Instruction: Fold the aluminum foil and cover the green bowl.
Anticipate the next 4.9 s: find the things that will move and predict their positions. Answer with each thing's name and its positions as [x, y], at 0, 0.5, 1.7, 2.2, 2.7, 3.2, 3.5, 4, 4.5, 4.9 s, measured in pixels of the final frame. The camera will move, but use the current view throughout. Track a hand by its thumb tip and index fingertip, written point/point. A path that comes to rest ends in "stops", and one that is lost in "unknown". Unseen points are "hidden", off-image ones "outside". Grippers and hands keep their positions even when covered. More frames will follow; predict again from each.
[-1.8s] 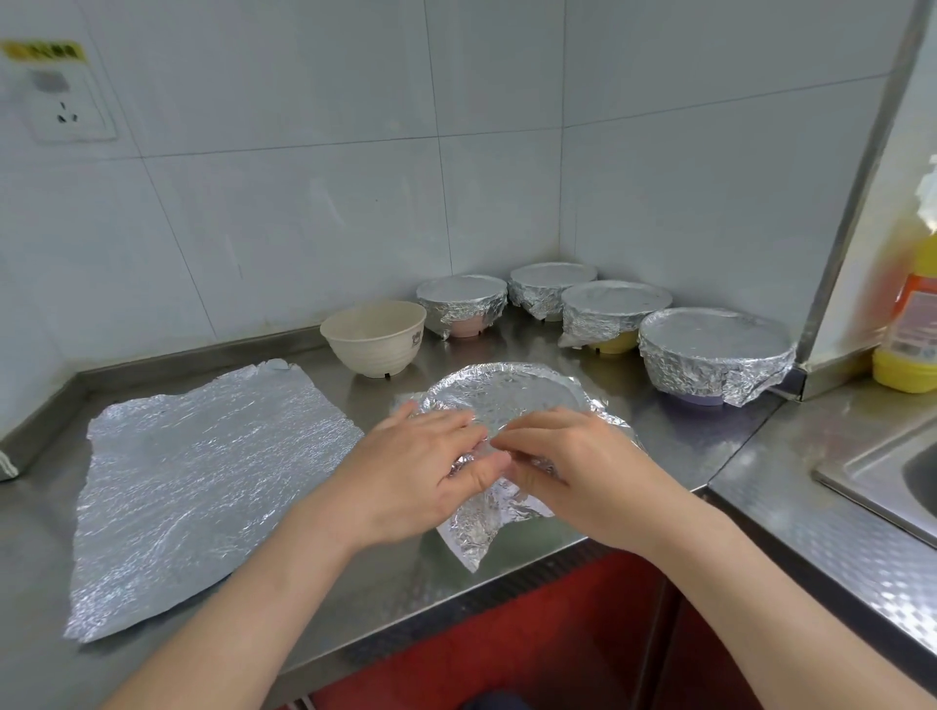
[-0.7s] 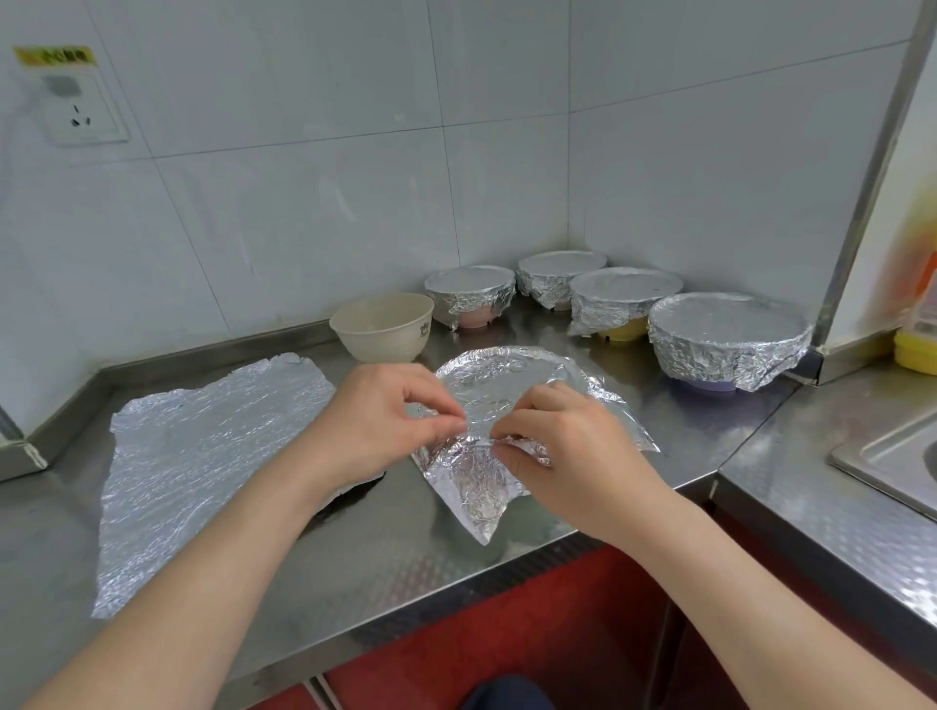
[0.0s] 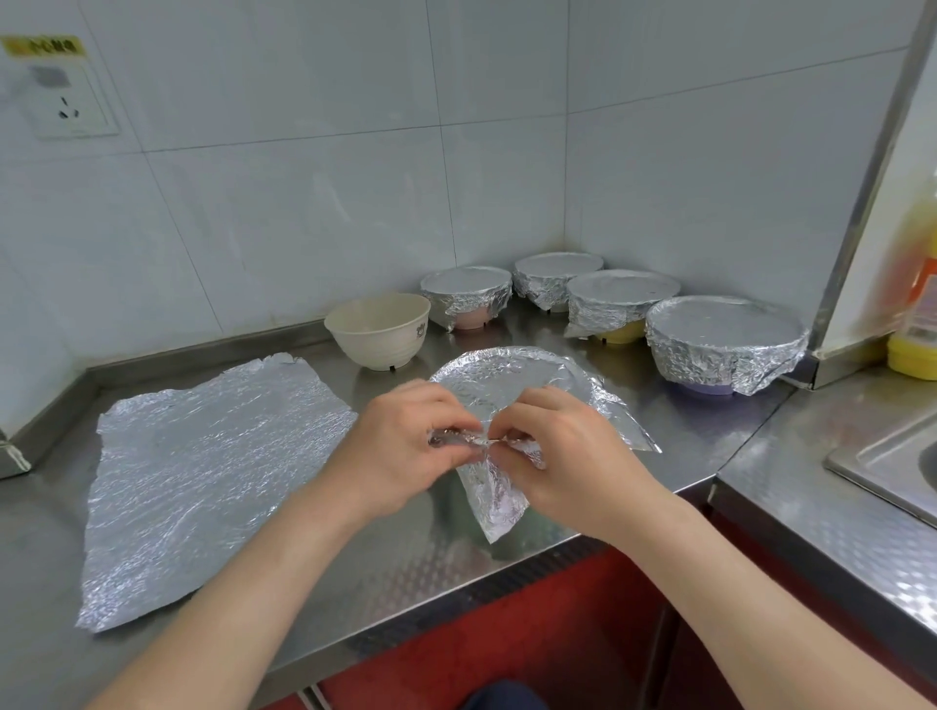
green bowl covered with aluminum foil: [507, 413] [511, 409] [508, 418] [504, 421] [503, 415] [492, 413] [488, 413] [491, 414] stops
left hand: [484, 453]/[482, 430] [465, 441]/[474, 424] [442, 445]/[451, 442] [504, 466]/[510, 457] [489, 451]/[498, 436] [494, 437]/[488, 442] [514, 442]/[509, 448] [540, 443]/[532, 445] [494, 356]/[498, 362] [484, 357]/[474, 338]
right hand: [490, 447]/[492, 441] [474, 452]/[492, 448] [475, 469]/[485, 459] [505, 473]/[512, 470] [534, 450]/[531, 440] [536, 447]/[547, 370] [544, 453]/[553, 393] [571, 422]/[554, 386] [596, 377]/[607, 376] [572, 378]/[594, 364]

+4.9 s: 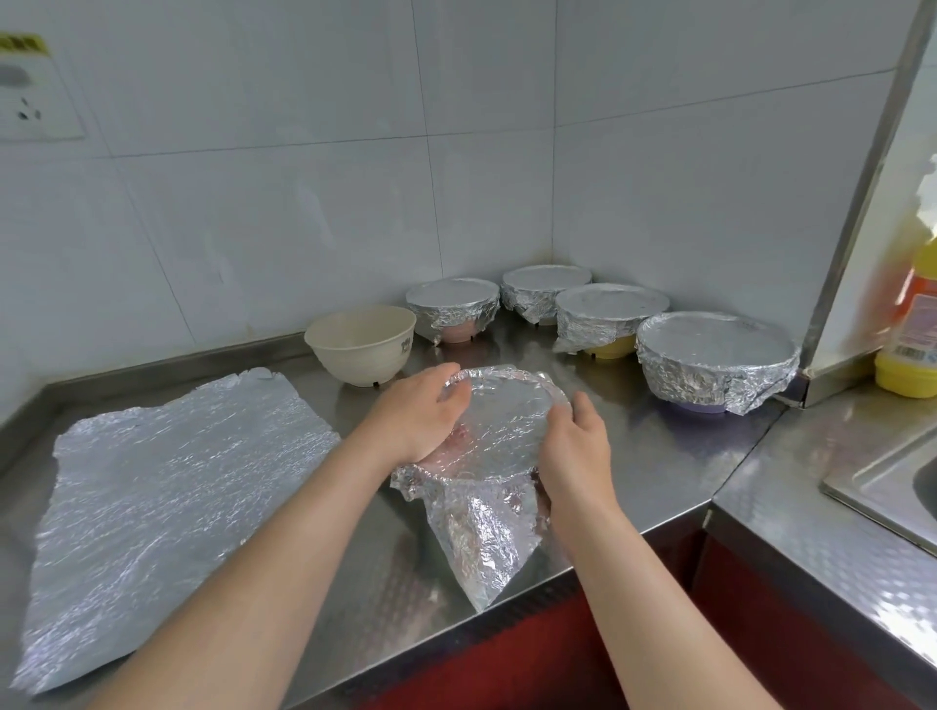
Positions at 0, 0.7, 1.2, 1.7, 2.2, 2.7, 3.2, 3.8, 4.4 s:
green bowl covered with aluminum foil: [486, 438] [494, 453] [493, 456] [488, 462] [479, 465] [471, 462] [448, 455] [448, 447] [465, 445]
left hand: [472, 378]/[461, 357] [470, 400]/[453, 393] [446, 395]/[469, 388] [482, 389]/[482, 385] [497, 525]/[511, 497] [549, 508]/[539, 509] [430, 496]/[450, 488] [510, 473]/[514, 471] [527, 472]/[529, 479]
right hand: [564, 400]/[586, 385] [560, 429]/[551, 406] [555, 405]/[534, 377] [562, 424]/[544, 380] [559, 458]/[564, 404] [544, 445]/[546, 403] [583, 421]/[588, 376] [522, 437]/[500, 417] [532, 406]/[536, 396]

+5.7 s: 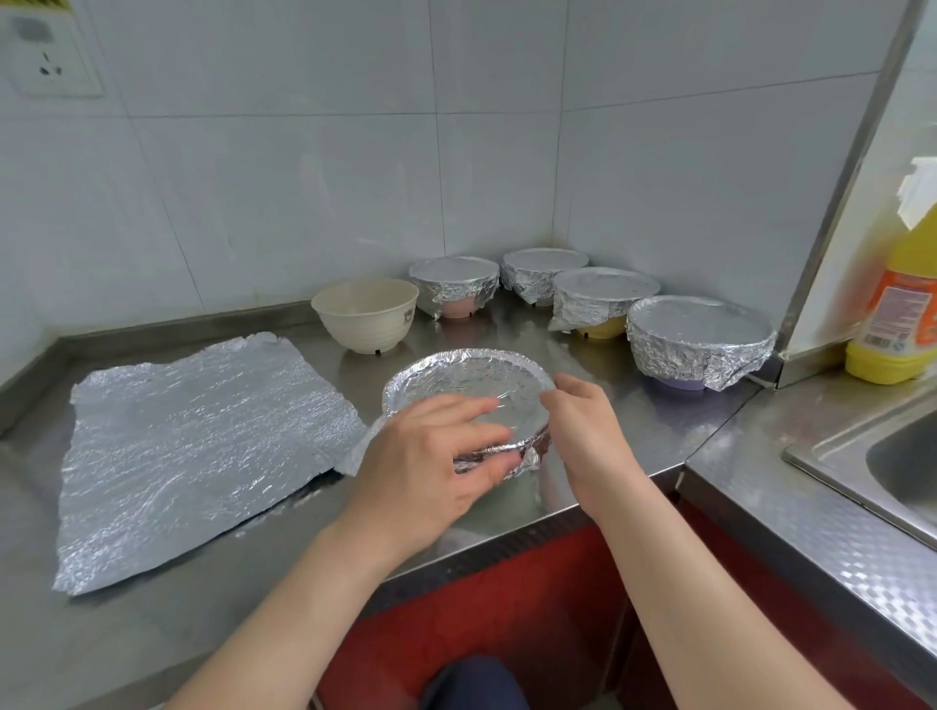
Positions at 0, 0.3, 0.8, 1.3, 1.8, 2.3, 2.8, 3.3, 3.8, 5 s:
green bowl covered with aluminum foil: [468, 414] [470, 415] [474, 416] [485, 412] [507, 418] [496, 412] [489, 412] [484, 408] [469, 410] [485, 413]
left hand: [518, 452]/[513, 435] [528, 441]/[523, 450] [452, 393]/[443, 351] [427, 373]/[429, 350] [434, 366]/[453, 348] [548, 460]/[546, 446] [554, 464]/[547, 428] [546, 447]/[554, 436] [573, 433]/[553, 379] [431, 363]/[442, 364]
right hand: [535, 398]/[539, 375] [537, 398]/[549, 381] [552, 380]/[569, 357] [581, 388]/[567, 360] [598, 401]/[593, 368] [575, 396]/[549, 385] [579, 426]/[574, 364] [557, 401]/[532, 374] [554, 414]/[528, 382] [555, 380]/[548, 377]

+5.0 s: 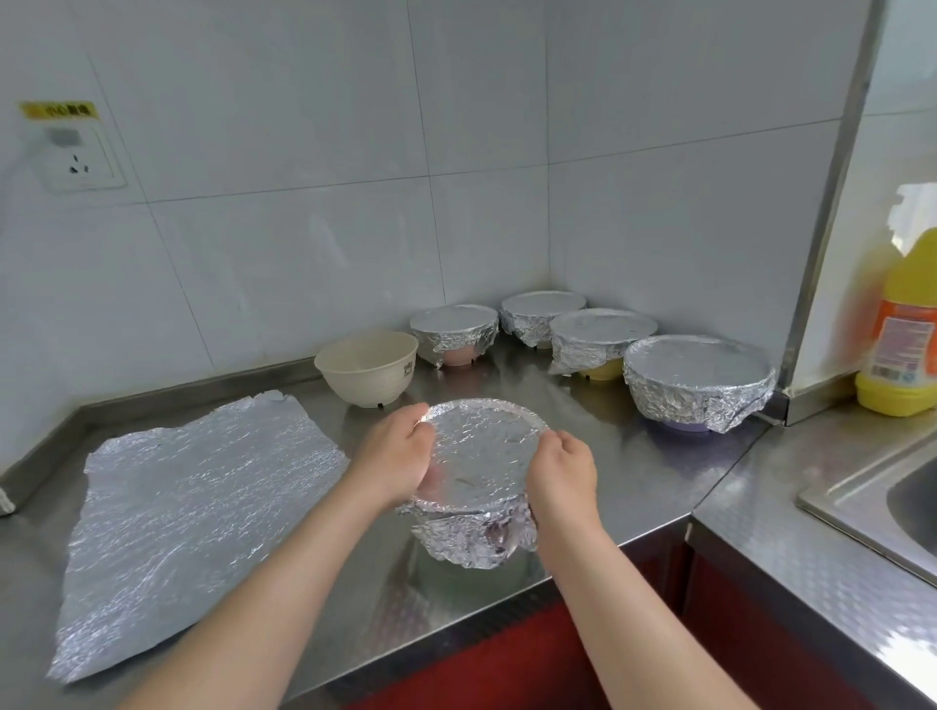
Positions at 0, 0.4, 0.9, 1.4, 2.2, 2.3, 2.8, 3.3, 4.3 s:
green bowl covered with aluminum foil: [479, 470] [481, 476] [483, 483] [477, 484] [466, 482] [459, 480] [464, 480] [466, 481] [476, 499]
left hand: [422, 422]/[435, 421] [415, 428]/[411, 419] [417, 431]/[424, 444] [420, 430]/[433, 431] [471, 452]/[485, 449] [518, 503]/[489, 507] [452, 419]/[468, 424] [436, 414]/[454, 428] [458, 414]/[439, 450]
right hand: [546, 434]/[543, 429] [551, 438]/[532, 449] [542, 421]/[553, 418] [516, 416]/[530, 440] [543, 434]/[517, 447] [542, 433]/[511, 451] [537, 408]/[515, 431] [527, 412]/[521, 443] [515, 414]/[519, 436]

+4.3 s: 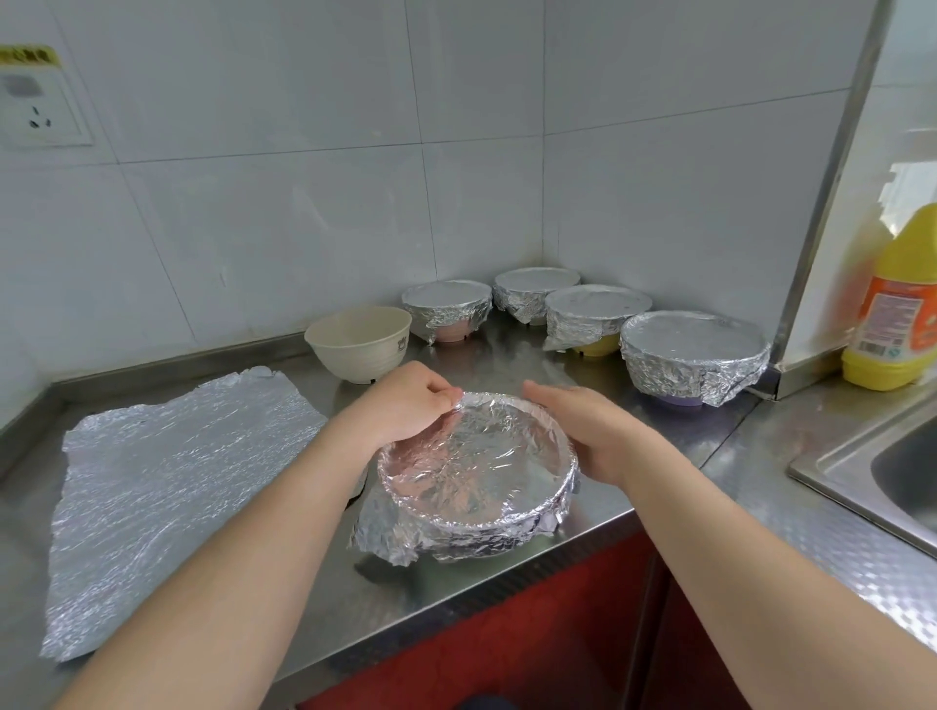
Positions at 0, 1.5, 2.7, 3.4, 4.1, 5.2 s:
green bowl covered with aluminum foil: [477, 471] [498, 459] [508, 448] [505, 442] [504, 440] [480, 441]
left hand: [459, 387]/[440, 423] [406, 429]/[417, 467] [585, 461]/[577, 471] [454, 389]/[442, 367] [403, 461]/[380, 452] [413, 424]/[406, 385]
right hand: [517, 387]/[519, 409] [565, 366]/[549, 350] [584, 447]/[576, 447] [571, 394]/[551, 395] [561, 375]/[553, 376] [531, 398]/[525, 392]

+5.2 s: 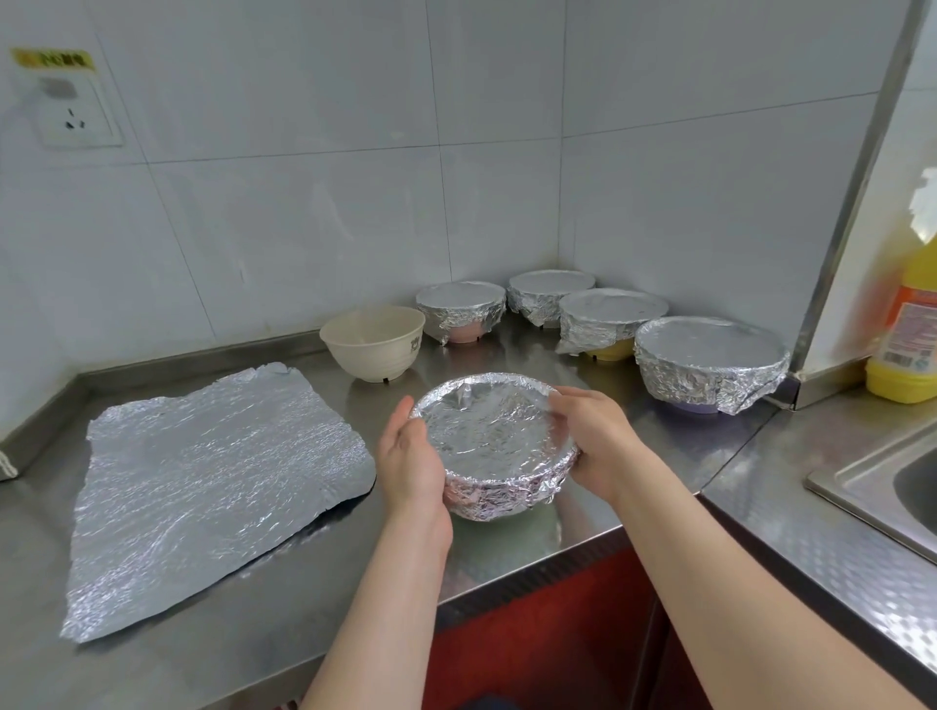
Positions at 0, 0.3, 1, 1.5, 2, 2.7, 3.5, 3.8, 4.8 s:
green bowl covered with aluminum foil: [492, 444] [499, 446] [498, 441] [494, 439] [500, 431] [524, 444] [524, 357] [515, 338] [507, 336]
left hand: [425, 425]/[420, 386] [429, 415]/[433, 389] [439, 414]/[456, 379] [429, 412]/[411, 389] [418, 387]/[428, 384] [456, 452]/[433, 417] [497, 358]/[477, 343] [497, 348]/[478, 331] [361, 497]/[373, 460]
right hand: [544, 402]/[538, 396] [548, 400]/[546, 396] [514, 382]/[518, 405] [545, 389]/[528, 384] [570, 385]/[557, 383] [623, 396]/[589, 413] [587, 320]/[593, 328] [562, 322]/[567, 322] [409, 413]/[401, 383]

